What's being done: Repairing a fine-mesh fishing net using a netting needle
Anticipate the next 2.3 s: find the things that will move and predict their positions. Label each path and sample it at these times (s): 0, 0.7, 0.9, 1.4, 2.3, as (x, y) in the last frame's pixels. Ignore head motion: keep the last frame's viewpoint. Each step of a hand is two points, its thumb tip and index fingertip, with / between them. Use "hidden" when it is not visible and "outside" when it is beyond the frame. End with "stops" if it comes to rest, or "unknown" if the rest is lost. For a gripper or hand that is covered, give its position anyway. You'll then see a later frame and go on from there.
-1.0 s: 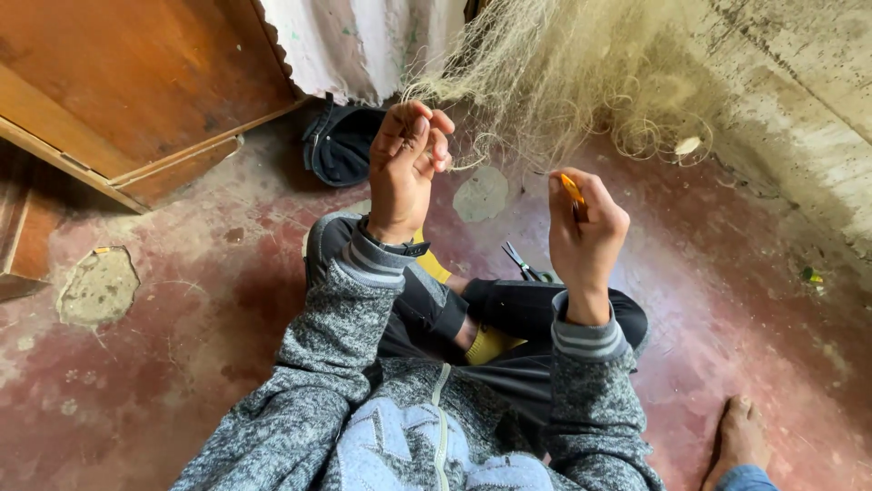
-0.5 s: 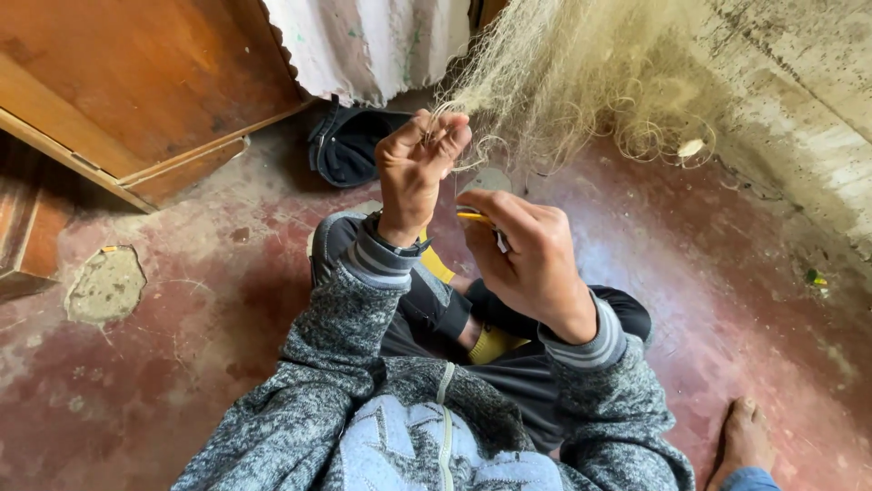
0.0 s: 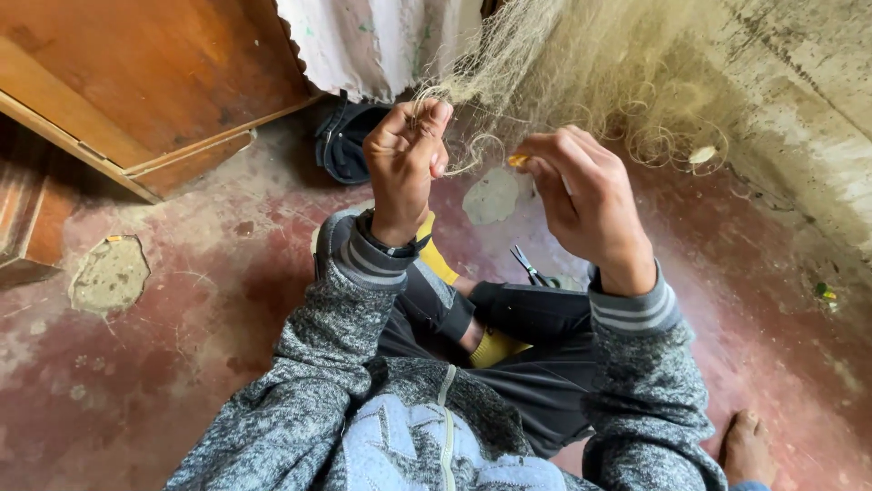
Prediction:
orange netting needle: (522, 161) (495, 124) (486, 126) (479, 131) (582, 118)
left hand: (441, 108)/(447, 110) (441, 110)/(448, 122) (445, 116)/(449, 128) (438, 119)/(447, 130) (456, 128)/(462, 143)
right hand: (532, 157)/(519, 155) (490, 124)/(485, 117) (487, 121)/(479, 116) (482, 136)/(477, 128) (600, 114)/(607, 99)

